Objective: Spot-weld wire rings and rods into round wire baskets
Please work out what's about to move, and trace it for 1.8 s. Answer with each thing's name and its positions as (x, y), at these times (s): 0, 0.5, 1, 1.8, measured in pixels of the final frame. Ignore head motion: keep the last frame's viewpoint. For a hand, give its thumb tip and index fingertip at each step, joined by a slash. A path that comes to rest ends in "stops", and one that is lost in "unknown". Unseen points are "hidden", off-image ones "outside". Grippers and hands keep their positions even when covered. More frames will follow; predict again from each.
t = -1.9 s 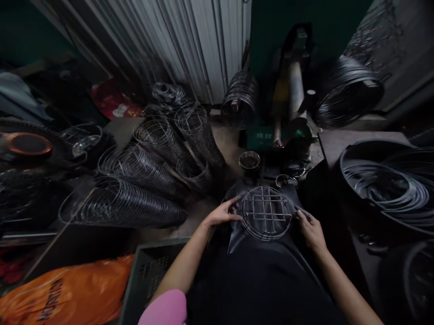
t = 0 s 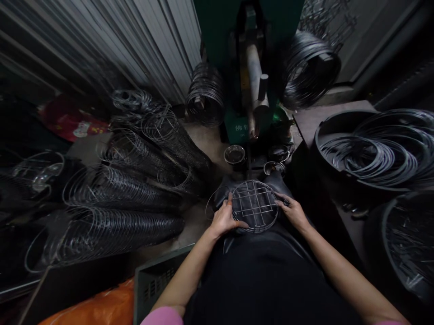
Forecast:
wire ring with two crossbars: (225, 204) (191, 175) (249, 181) (253, 201)
left hand: (248, 227)/(231, 194) (177, 178)/(179, 171) (226, 188)/(226, 176) (235, 200)/(234, 190)
right hand: (275, 200)/(272, 194) (274, 194)/(268, 189) (274, 186)/(268, 181) (273, 192)/(268, 185)

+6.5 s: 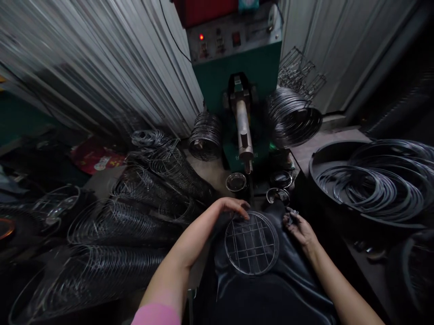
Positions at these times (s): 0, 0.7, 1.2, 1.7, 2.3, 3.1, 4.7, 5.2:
round wire basket: (252, 242) outside hidden outside (225, 228) (226, 192) (231, 175) (232, 180)
bunch of short metal rods: (292, 218) (280, 270) (305, 260) (294, 236) (260, 210) (256, 198) (262, 172) (286, 196)
left hand: (248, 220)/(251, 212) (226, 245)/(227, 234) (220, 262)/(221, 240) (239, 231)/(232, 202) (248, 219)/(244, 196) (247, 202)/(241, 181) (246, 177)/(239, 163) (246, 177)/(240, 162)
right hand: (289, 213)/(290, 210) (271, 266)/(270, 262) (298, 259)/(298, 255) (281, 244)/(280, 230) (257, 212)/(251, 209) (251, 199)/(248, 200) (255, 171)/(255, 174) (283, 195)/(282, 191)

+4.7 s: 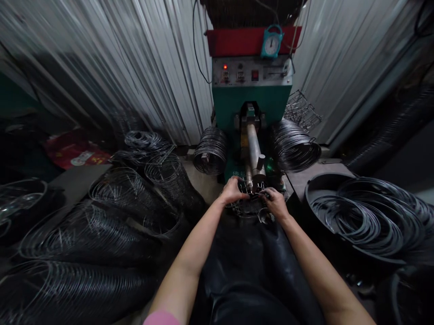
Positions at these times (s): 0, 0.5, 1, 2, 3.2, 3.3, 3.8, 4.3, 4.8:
round wire basket: (248, 199) (249, 199) (246, 198) (254, 221) (252, 220) (251, 218) (251, 210) (250, 208) (251, 202)
bunch of short metal rods: (266, 195) (286, 222) (296, 239) (306, 255) (263, 226) (262, 223) (258, 215) (260, 209) (278, 222)
left hand: (249, 197)/(242, 182) (249, 197)/(243, 182) (238, 205)/(227, 182) (247, 233)/(235, 209) (249, 231)/(246, 209) (248, 228)/(246, 207) (248, 218)/(247, 199) (247, 211)/(246, 193) (249, 204)/(244, 188)
right hand: (260, 193)/(258, 195) (283, 220)/(282, 216) (292, 232)/(294, 228) (294, 249)/(293, 245) (258, 229)/(251, 223) (256, 226)/(250, 222) (255, 215)/(249, 213) (256, 208)/(250, 206) (274, 218)/(272, 213)

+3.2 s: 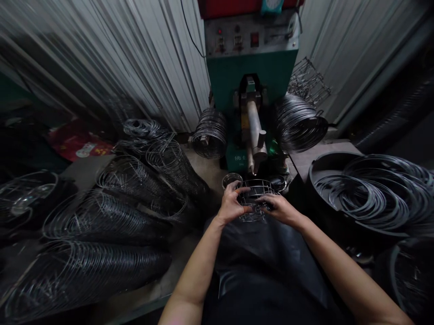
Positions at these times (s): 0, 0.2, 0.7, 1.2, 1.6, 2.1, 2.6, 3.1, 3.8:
round wire basket: (254, 200) (254, 198) (253, 190) (253, 189) (254, 183) (251, 180) (252, 191) (253, 203) (253, 200)
bunch of short metal rods: (266, 205) (264, 202) (260, 195) (263, 189) (281, 201) (293, 218) (294, 221) (276, 212) (261, 206)
left hand: (251, 210)/(249, 190) (251, 207)/(248, 188) (250, 198)/(249, 180) (250, 192)/(248, 175) (251, 185)/(246, 170) (249, 179)/(242, 165) unknown
right hand: (260, 207)/(254, 203) (258, 205)/(253, 201) (258, 194)/(252, 193) (259, 188)/(252, 187) (277, 197)/(275, 193) (294, 212)/(294, 211) (290, 213)/(289, 212) (272, 219)/(270, 212) (260, 207)/(250, 200)

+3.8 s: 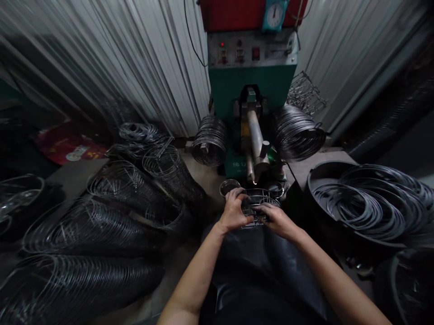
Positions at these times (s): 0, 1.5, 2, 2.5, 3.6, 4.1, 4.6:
round wire basket: (254, 209) (252, 189) (249, 188) (250, 204) (259, 212) (255, 202) (254, 197)
bunch of short metal rods: (262, 216) (281, 224) (286, 219) (283, 226) (267, 221) (262, 208) (261, 200)
left hand: (251, 217)/(250, 200) (252, 184)/(247, 173) (241, 195)/(226, 178) (245, 214)/(232, 187) (256, 222)/(252, 193) (253, 210)/(249, 183) (254, 201)/(246, 176)
right hand: (260, 217)/(251, 209) (279, 219)/(279, 216) (282, 216)/(282, 214) (276, 226)/(270, 222) (263, 223)/(256, 218) (259, 209)/(253, 208) (258, 198)/(253, 198)

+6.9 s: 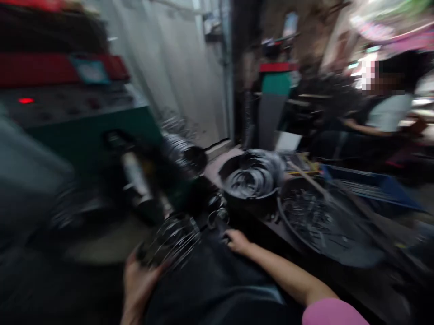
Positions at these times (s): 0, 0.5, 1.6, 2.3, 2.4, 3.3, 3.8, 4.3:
round wire basket: (172, 242) (177, 239) (179, 245) (170, 236) (170, 235) (169, 225) (167, 222) (164, 221)
bunch of short metal rods: hidden (191, 227) (189, 241) (179, 233) (178, 232) (190, 223) (215, 240) (219, 232)
left hand: (176, 254)/(158, 242) (182, 250)/(159, 229) (182, 254)/(162, 229) (174, 244)/(156, 221) (174, 242)/(155, 219) (170, 228)/(148, 213) (166, 220)/(144, 209) (162, 233)/(143, 230)
right hand: (227, 243)/(223, 242) (190, 235)/(187, 233) (186, 249)/(178, 249) (175, 237)/(171, 241) (174, 236)/(170, 239) (183, 227)/(185, 222) (208, 235)/(209, 232) (211, 237)/(213, 236)

